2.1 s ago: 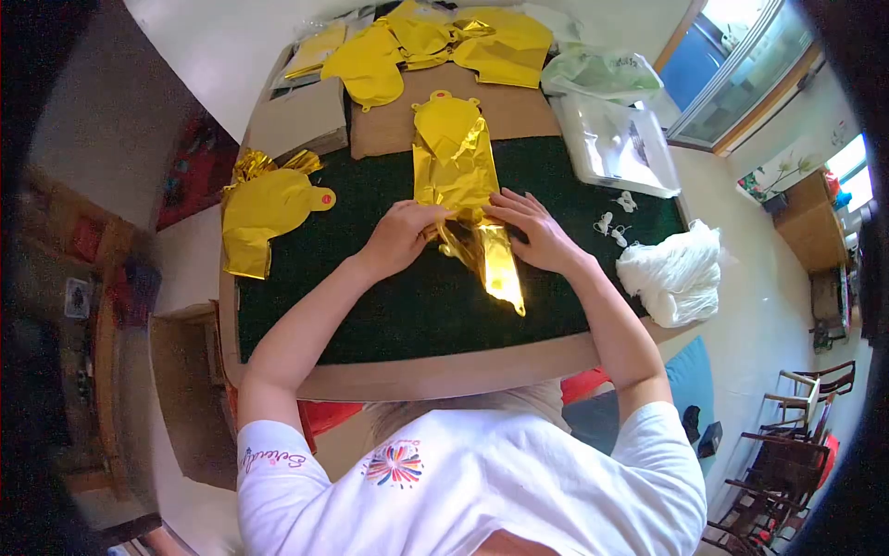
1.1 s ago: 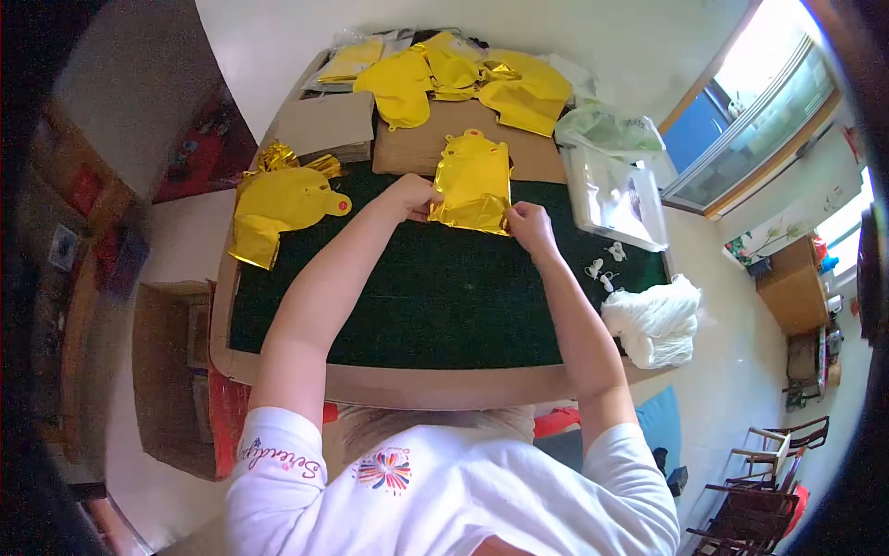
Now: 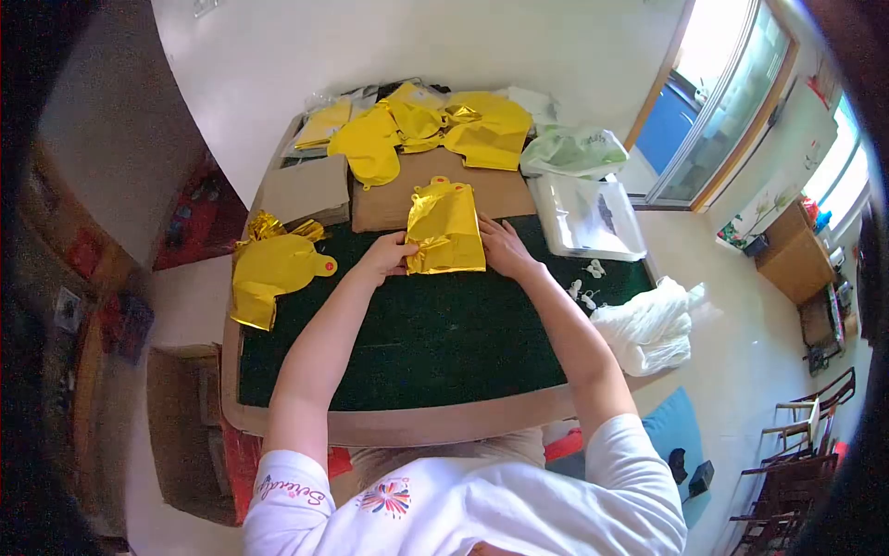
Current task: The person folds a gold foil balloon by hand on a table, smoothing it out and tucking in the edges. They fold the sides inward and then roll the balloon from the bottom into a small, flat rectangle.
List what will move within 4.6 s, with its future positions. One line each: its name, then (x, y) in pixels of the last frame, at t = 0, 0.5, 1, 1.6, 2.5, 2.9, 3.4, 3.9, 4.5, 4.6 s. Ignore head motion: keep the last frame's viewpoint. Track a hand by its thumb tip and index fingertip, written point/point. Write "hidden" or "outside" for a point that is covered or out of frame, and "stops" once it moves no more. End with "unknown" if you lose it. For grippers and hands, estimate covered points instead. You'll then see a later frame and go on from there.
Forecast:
left hand: (418, 247)/(420, 242) (418, 245)/(421, 242) (419, 247)/(419, 245) (461, 229)/(467, 212) unknown
right hand: (478, 247)/(468, 226) (480, 236)/(473, 215) (478, 246)/(468, 225) (478, 247)/(470, 229) (481, 243)/(474, 225) (485, 239)/(480, 225) (492, 250)/(480, 235) (505, 272)/(481, 257) (494, 245)/(480, 228) (494, 245)/(479, 228)

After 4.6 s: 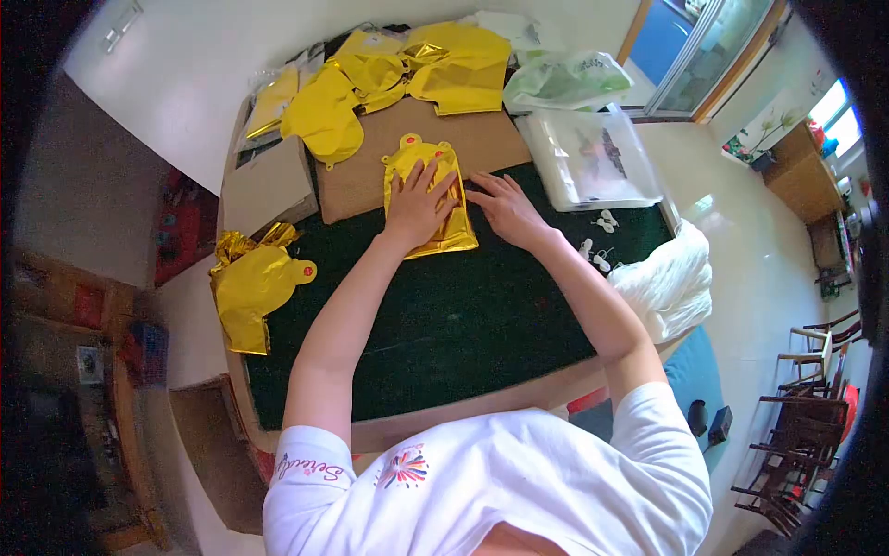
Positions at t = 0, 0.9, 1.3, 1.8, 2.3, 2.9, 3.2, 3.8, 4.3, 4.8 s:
left hand: (451, 203)/(452, 173) (458, 227)/(461, 204) (461, 238)/(464, 212) stops
right hand: (486, 208)/(466, 191) (493, 272)/(467, 249) (492, 266)/(467, 247) (477, 184)/(465, 172) (466, 161)/(463, 160) (482, 204)/(460, 189) (480, 199)/(463, 184) (455, 171)/(454, 163) (434, 166)/(441, 163) (443, 147)/(447, 142)

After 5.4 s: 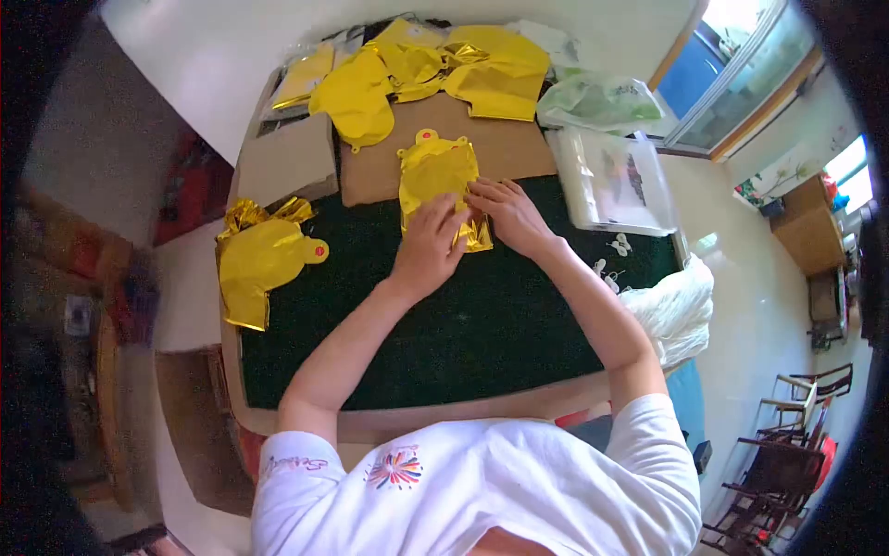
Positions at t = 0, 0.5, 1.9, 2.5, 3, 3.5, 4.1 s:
gold foil balloon: (443, 196) (439, 199) (454, 261) (460, 287) (453, 246) (452, 253) (461, 285)
left hand: (461, 237)/(467, 209) (408, 241)/(406, 221) (410, 308)/(432, 277) (415, 307)/(425, 292) (413, 272)/(397, 237) (418, 290)/(414, 278) (413, 305)/(421, 293)
right hand: (489, 211)/(470, 194) (482, 212)/(465, 189) (503, 271)/(478, 249) (512, 293)/(500, 282) (499, 261)/(504, 233) (502, 270)/(501, 249) (507, 287)/(499, 279)

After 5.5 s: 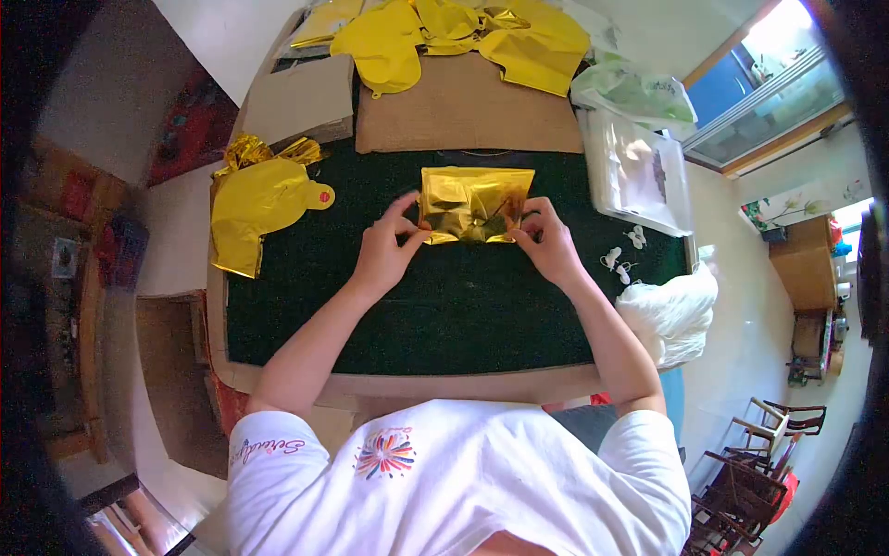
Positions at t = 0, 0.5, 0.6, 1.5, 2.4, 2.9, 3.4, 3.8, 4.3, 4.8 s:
gold foil balloon: (474, 204) (465, 200) (465, 199) (456, 205) stops
left hand: (425, 236)/(419, 205) (421, 232)/(407, 205) (421, 231)/(412, 218) (399, 219)/(395, 227) (413, 233)/(405, 237) (415, 233)/(407, 238) (415, 232)/(406, 238) (413, 214)/(405, 197) (445, 206)/(434, 172) (439, 207)/(419, 169)
right hand: (513, 232)/(523, 213) (509, 222)/(521, 199) (507, 222)/(518, 204) (502, 223)/(513, 204) (518, 213)/(522, 208) (505, 224)/(512, 222) (459, 203)/(461, 170) (459, 205)/(461, 173) (463, 203)/(467, 170) (463, 203)/(468, 169)

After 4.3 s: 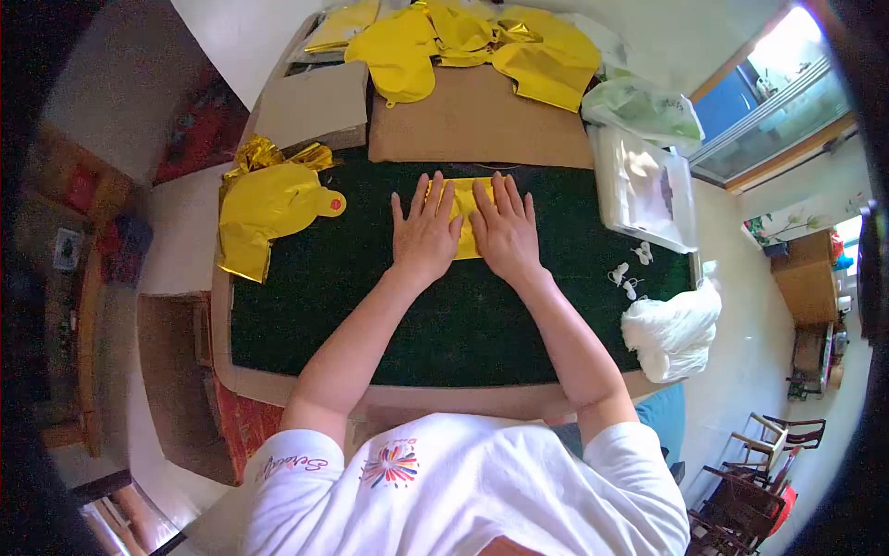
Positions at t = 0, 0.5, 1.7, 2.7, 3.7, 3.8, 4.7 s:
left hand: (457, 218)/(447, 184) (451, 218)/(432, 180) (428, 215)/(415, 200) (410, 231)/(396, 212) (420, 242)/(410, 240) (421, 238)/(411, 243) (426, 246)/(414, 249)
right hand: (475, 215)/(480, 183) (475, 215)/(480, 182) (466, 219)/(480, 181) (461, 222)/(482, 180) (456, 229)/(480, 182) (456, 229)/(479, 181) unknown

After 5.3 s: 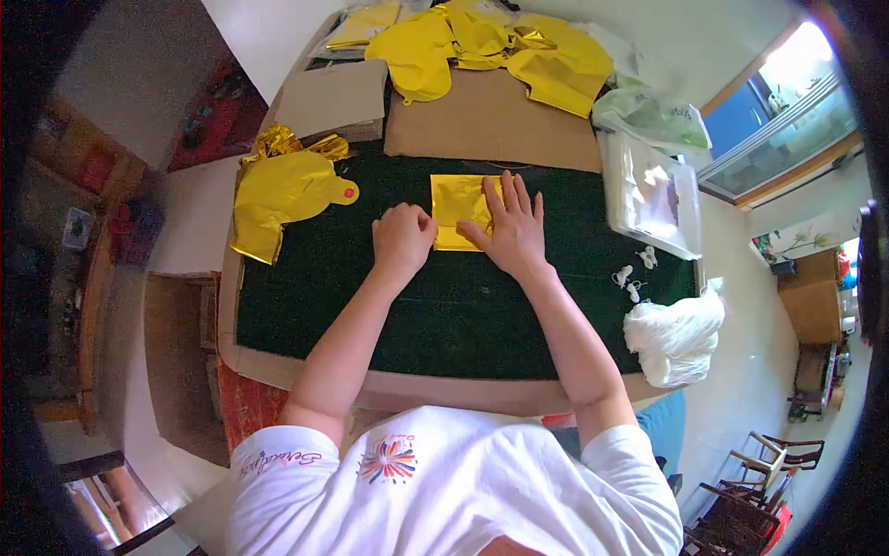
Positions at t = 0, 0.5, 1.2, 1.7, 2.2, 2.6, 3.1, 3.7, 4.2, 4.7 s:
left hand: (432, 221)/(422, 226) (429, 202)/(423, 193) (452, 216)/(437, 181) (472, 212)/(466, 178) (479, 215)/(468, 176) unknown

